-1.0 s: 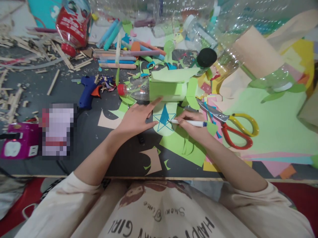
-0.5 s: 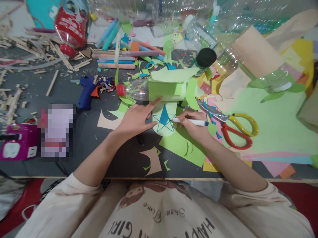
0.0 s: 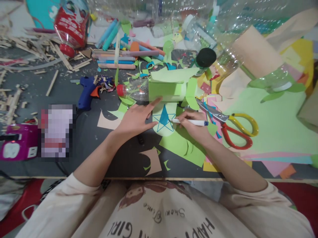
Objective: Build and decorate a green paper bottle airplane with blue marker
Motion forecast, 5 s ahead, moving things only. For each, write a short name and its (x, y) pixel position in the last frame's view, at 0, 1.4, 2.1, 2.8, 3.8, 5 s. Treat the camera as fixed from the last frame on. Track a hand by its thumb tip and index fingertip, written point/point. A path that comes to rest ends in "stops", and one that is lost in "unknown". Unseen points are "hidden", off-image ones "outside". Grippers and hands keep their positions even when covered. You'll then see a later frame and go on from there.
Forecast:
white marker with blue ink: (191, 122) (187, 125) (180, 129) (179, 135) (179, 135) (182, 128)
right hand: (177, 120)/(178, 125) (174, 124)/(175, 130) (168, 128)/(168, 129) (166, 134)/(166, 137) (166, 134)/(167, 138) (170, 126)/(170, 130)

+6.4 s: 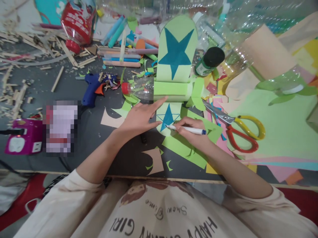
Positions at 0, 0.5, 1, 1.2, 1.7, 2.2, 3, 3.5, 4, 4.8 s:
white marker with blue ink: (187, 130) (188, 128) (189, 129) (188, 129) (187, 131) (189, 117) (177, 118) stops
right hand: (174, 128)/(175, 132) (176, 126)/(177, 132) (176, 127)/(178, 131) (175, 128)/(176, 133) (173, 129)/(174, 134) (177, 118)/(177, 116) (165, 117)/(166, 118) stops

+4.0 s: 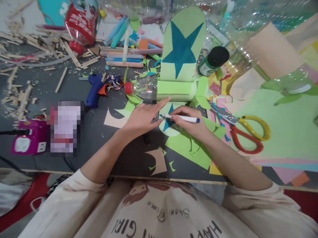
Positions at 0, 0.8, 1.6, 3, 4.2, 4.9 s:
white marker with blue ink: (180, 118) (181, 118) (182, 118) (184, 116) (185, 115) (187, 115)
right hand: (169, 117)/(170, 120) (169, 117)/(171, 120) (171, 117)/(172, 119) (173, 115)/(174, 117) (175, 114)/(175, 116) (176, 113)/(176, 115)

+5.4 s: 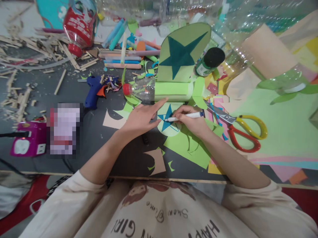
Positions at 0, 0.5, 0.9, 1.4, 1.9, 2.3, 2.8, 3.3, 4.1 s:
white marker with blue ink: (185, 116) (185, 116) (185, 115) (185, 114) (186, 116) (186, 115) (186, 115) (186, 117) (193, 119)
right hand: (175, 116)/(174, 119) (172, 115)/(174, 118) (174, 112)/(176, 116) (176, 112)/(178, 116) (175, 114)/(177, 118) (176, 113)/(178, 117) (177, 112)/(178, 117) (176, 115)/(176, 118) (175, 118)/(182, 122)

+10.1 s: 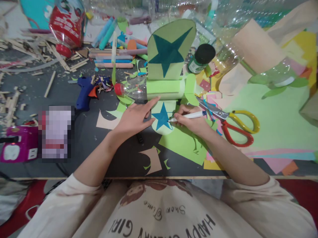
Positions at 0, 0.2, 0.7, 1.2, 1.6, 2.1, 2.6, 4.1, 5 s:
white marker with blue ink: (188, 116) (189, 116) (188, 118) (189, 115) (189, 118) (190, 115) (189, 117) (191, 111) (192, 111)
right hand: (170, 115)/(180, 120) (171, 115)/(180, 120) (175, 120)/(184, 123) (173, 114)/(180, 119) (175, 118)/(183, 122) (175, 114)/(182, 118) (175, 118)/(185, 121) (173, 110)/(177, 112) (176, 111)/(179, 114)

